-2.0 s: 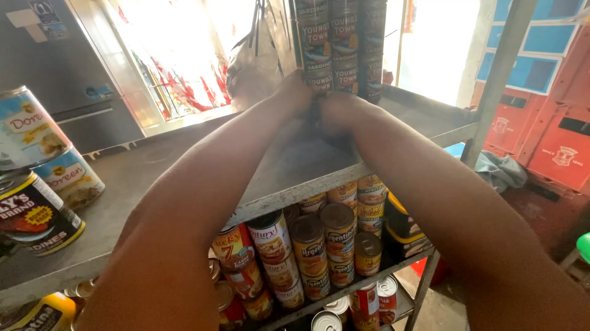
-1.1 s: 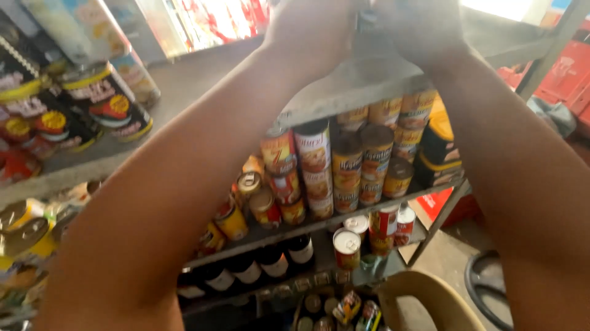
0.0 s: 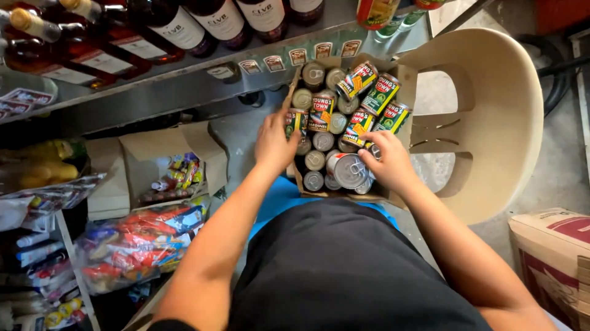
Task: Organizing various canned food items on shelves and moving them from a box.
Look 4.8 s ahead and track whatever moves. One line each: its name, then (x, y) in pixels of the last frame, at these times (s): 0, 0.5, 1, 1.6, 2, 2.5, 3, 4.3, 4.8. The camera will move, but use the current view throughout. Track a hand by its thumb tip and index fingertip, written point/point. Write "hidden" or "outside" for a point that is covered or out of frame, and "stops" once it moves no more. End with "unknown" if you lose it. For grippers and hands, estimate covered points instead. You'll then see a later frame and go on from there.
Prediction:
green Young's Town sardine can: (296, 123) (300, 120) (342, 127) (378, 130) (388, 100) hidden hidden hidden hidden
green Young's Town sardine can: (322, 111) (322, 111) (322, 111) (324, 106) (347, 111) hidden hidden hidden hidden
left hand: (299, 133)/(288, 111) (306, 137)/(283, 111) (331, 133)/(325, 108) (326, 126)/(308, 103) (335, 128)/(347, 95) outside unknown
right hand: (361, 153)/(362, 138) (358, 154)/(358, 138) (342, 138)/(335, 113) (368, 136)/(364, 123) (388, 105)/(373, 87) unknown

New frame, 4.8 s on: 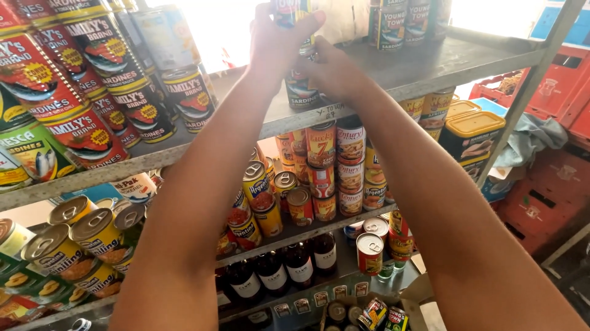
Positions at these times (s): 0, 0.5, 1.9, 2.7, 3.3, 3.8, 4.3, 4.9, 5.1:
green Young's Town sardine can: (301, 87) (302, 86) hidden hidden hidden hidden hidden hidden (321, 81)
green Young's Town sardine can: (295, 20) (295, 33) hidden hidden hidden hidden hidden hidden hidden
green Young's Town sardine can: (375, 323) (375, 323) (375, 323) (375, 323) (373, 311) (340, 325) (367, 309) (368, 277) (349, 241)
Young's Town sardine can with yellow promo patch: outside outside outside outside outside outside (404, 309) (382, 324) (384, 327)
left hand: (316, 19)/(280, 3) (305, 39)/(293, 31) unknown
right hand: (291, 60)/(307, 55) (290, 64)/(299, 53) (357, 137)/(359, 124) (396, 322)/(392, 314) outside/(386, 328) outside/(398, 315) (412, 297)/(396, 292) outside/(377, 311) outside/(376, 310)

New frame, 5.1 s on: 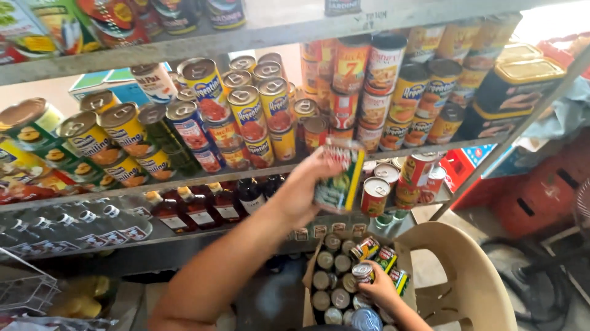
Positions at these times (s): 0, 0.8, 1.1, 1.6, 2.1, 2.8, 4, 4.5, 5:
green Young's Town sardine can: (338, 176) outside outside outside outside outside outside hidden hidden
Young's Town sardine can with yellow promo patch: (364, 274) outside outside (283, 9) (283, 9) (283, 9) (283, 9) (283, 9) (276, 14)
left hand: (337, 167)/(349, 150) outside outside outside outside outside outside outside outside
right hand: (357, 282)/(360, 259) outside outside outside outside outside outside outside outside

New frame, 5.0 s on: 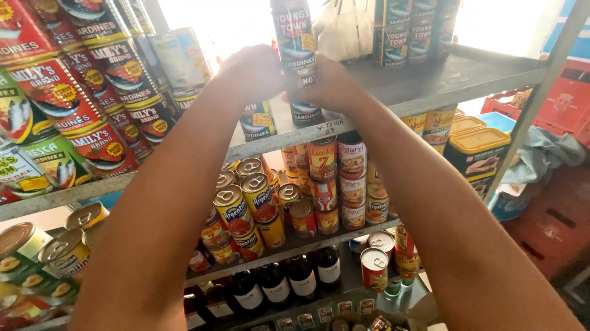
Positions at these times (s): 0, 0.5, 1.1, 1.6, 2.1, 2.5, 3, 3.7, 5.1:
green Young's Town sardine can: (304, 101) (315, 93) (379, 80) (444, 56) (475, 45) (482, 43) (485, 39) (478, 39) (478, 37)
green Young's Town sardine can: (296, 39) (309, 33) (378, 21) outside outside stops
Young's Town sardine can with yellow promo patch: (257, 116) (248, 107) stops
left hand: (294, 81)/(276, 74) (295, 90)/(287, 80) (362, 75)/(351, 73) (404, 75)/(408, 70) (449, 53)/(428, 51) (453, 49)/(436, 43) (448, 53)/(435, 47) (452, 54)/(434, 43) (460, 21)/outside
right hand: (289, 91)/(293, 66) (308, 98)/(316, 85) (364, 85)/(372, 65) (420, 66)/(424, 53) (450, 61)/(460, 41) (459, 52)/(463, 34) (458, 53)/(465, 31) (453, 55)/(472, 20) (468, 35)/(477, 4)

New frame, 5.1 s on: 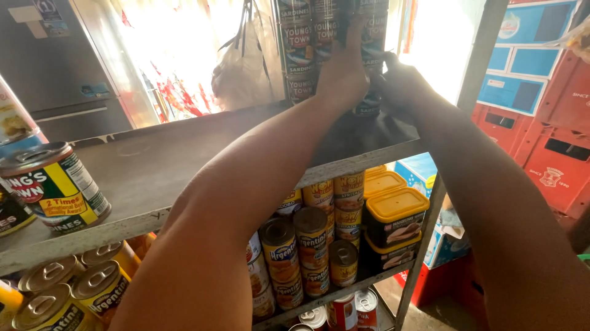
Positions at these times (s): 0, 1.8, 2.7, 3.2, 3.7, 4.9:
right hand: (375, 86)/(381, 55) outside outside outside outside (32, 238)/(73, 166)

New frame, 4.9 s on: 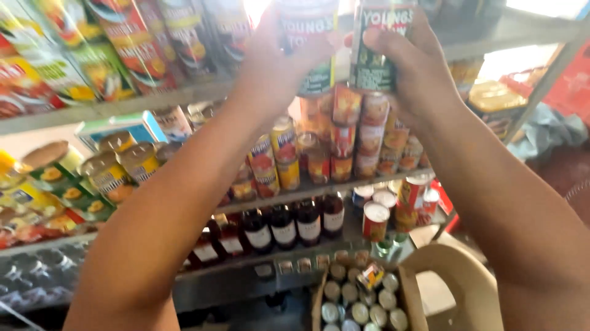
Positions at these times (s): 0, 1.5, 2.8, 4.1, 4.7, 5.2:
green Young's Town sardine can: (309, 46) outside outside outside stops
green Young's Town sardine can: (380, 46) (343, 28) (348, 38) (340, 34) (342, 35) (349, 26)
left hand: (337, 42)/(317, 9) outside (317, 49)/(314, 35) (320, 38)/(295, 5) (315, 36)/(291, 1) (319, 23)/outside
right hand: (372, 39)/(376, 5) (329, 25)/outside outside (340, 6)/outside (341, 37)/(344, 7) (341, 28)/(344, 6)

